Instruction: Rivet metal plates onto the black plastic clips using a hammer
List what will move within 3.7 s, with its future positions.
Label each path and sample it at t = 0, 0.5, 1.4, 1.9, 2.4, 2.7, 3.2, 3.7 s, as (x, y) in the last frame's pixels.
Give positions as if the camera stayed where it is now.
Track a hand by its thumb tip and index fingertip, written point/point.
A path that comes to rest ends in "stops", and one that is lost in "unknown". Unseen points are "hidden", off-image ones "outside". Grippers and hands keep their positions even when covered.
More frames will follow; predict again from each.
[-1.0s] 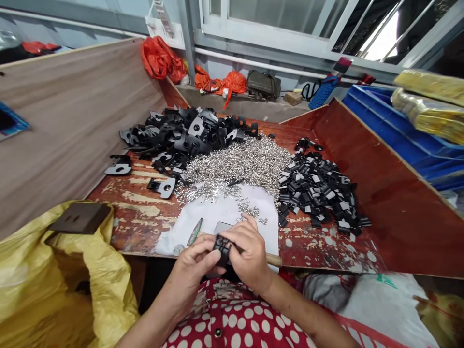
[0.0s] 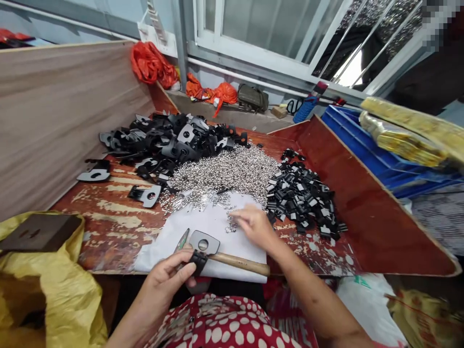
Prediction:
gray-black plate with round hole: (203, 247) (201, 244) (177, 254) (170, 252) (183, 243) (185, 244) (172, 278) (183, 287)
small black plastic clip: (199, 261) (199, 257) (164, 269) (156, 270) (174, 264) (173, 264) (151, 280) (180, 276)
thin silver metal pin: hidden hidden hidden (207, 207) (174, 260) hidden hidden hidden
left hand: (198, 262)/(199, 261) (201, 260)/(196, 255) (177, 262)/(163, 281) (157, 261)/(157, 271) (171, 249)/(177, 254) (172, 253)/(175, 256) (154, 283)/(150, 269) (173, 270)/(186, 273)
right hand: (234, 221)/(225, 223) (242, 214)/(238, 215) (200, 211)/(203, 220) (206, 211)/(198, 214) (182, 253)/(180, 260) (181, 262)/(173, 270) (190, 266)/(189, 263) (240, 266)/(226, 249)

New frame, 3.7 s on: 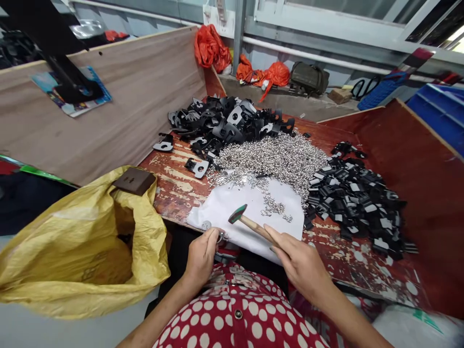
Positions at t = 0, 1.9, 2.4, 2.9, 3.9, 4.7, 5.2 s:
gray-black plate with round hole: (197, 167) (183, 183) (205, 208) (229, 234) (261, 230) (254, 224) (235, 217)
small black plastic clip: hidden hidden (319, 208) (283, 237) (262, 236) (253, 236) (232, 226)
left hand: (217, 231)/(225, 238) (185, 173)/(181, 184) unknown
right hand: (276, 247)/(265, 227) (316, 193)/(317, 195) (322, 209)/(313, 205) (287, 242)/(281, 233) (272, 246)/(263, 232) (266, 242)/(252, 228) (252, 226)/(239, 215)

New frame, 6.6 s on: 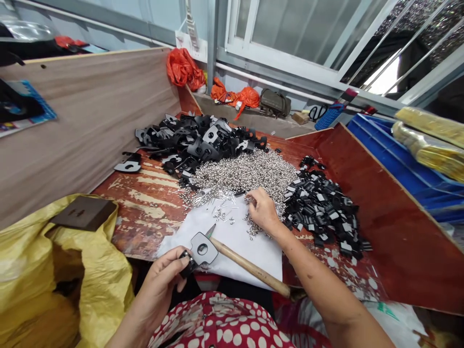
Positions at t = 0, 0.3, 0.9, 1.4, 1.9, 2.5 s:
gray-black plate with round hole: (202, 250) (203, 247) (204, 246) (203, 239) (203, 239) (186, 257)
small black plastic clip: (188, 262) (190, 261) (190, 261) (191, 258) (191, 258) (175, 270)
left hand: (191, 255)/(190, 263) (191, 253)/(192, 260) (193, 253)/(192, 261) (192, 242)/(195, 250) (196, 246)/(194, 250) (185, 275)/(171, 260)
right hand: (254, 204)/(246, 198) (252, 203)/(246, 203) (235, 207)/(232, 211) (218, 246)/(201, 249) (197, 263)/(196, 267) (199, 268)/(192, 269)

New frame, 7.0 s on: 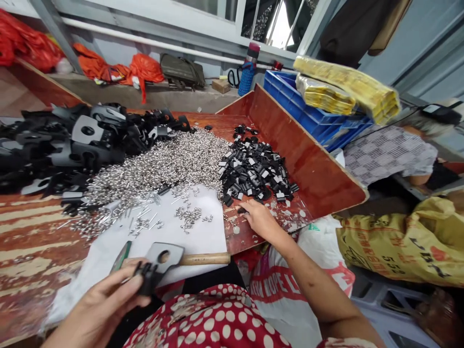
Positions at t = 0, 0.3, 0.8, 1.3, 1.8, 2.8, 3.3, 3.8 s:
wooden-handled hammer: (178, 260) (178, 260) (178, 260) (178, 260) (178, 260) (178, 260) (157, 267) (144, 271)
gray-black plate with round hole: hidden (212, 239) (201, 239) (189, 242) (175, 243) (120, 254) (126, 253) hidden
small black plastic clip: (241, 210) (216, 241) (198, 252) (186, 256) (168, 261) (107, 280) (106, 284) hidden
right hand: (247, 213)/(236, 206) (227, 232)/(215, 229) (207, 247)/(189, 242) (234, 222)/(231, 224) (179, 268)/(163, 259) (126, 253)/(125, 260) (117, 281)/(112, 295) (149, 272)/(144, 271)

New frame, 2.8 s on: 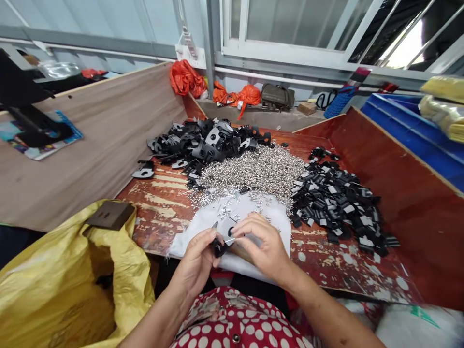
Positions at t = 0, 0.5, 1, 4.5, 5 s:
gray-black plate with round hole: (143, 173) (143, 173) (143, 173) (195, 228) (193, 236)
left hand: (217, 230)/(219, 240) (221, 239)/(220, 243) unknown
right hand: (238, 233)/(236, 239) (228, 252)/(222, 260) (232, 256)/(231, 252) (313, 211)/(309, 207) (301, 213)/(295, 204)

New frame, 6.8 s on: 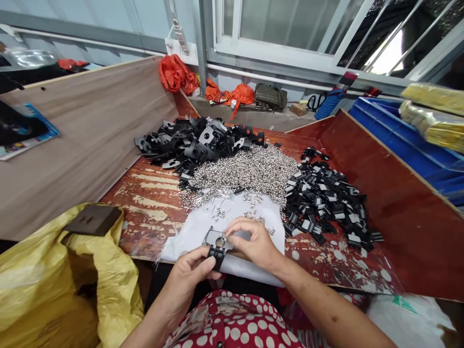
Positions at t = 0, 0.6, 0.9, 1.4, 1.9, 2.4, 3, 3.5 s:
wooden-handled hammer: (241, 254) (241, 254) (241, 254) (241, 254) (241, 254) (252, 256) (246, 275) (234, 249)
gray-black plate with round hole: (219, 244) (209, 247) (206, 241) (208, 236) (198, 263) (207, 280) (207, 287) hidden
small black plastic clip: (216, 256) (198, 263) (192, 256) (196, 256) (188, 264) (203, 268) hidden hidden
left hand: (218, 259)/(219, 261) (202, 257)/(199, 268) (188, 244)/(198, 250) (199, 245)/(201, 248) (192, 269)/(185, 255) (201, 264)/(212, 262) (198, 264)/(209, 272) (53, 310)/(75, 301)
right hand: (225, 238)/(223, 239) (227, 217)/(225, 224) (224, 232)/(219, 235) (208, 258)/(197, 265) (213, 257)/(210, 259) (259, 266)/(247, 248) (253, 278)/(235, 259) (240, 256)/(226, 243)

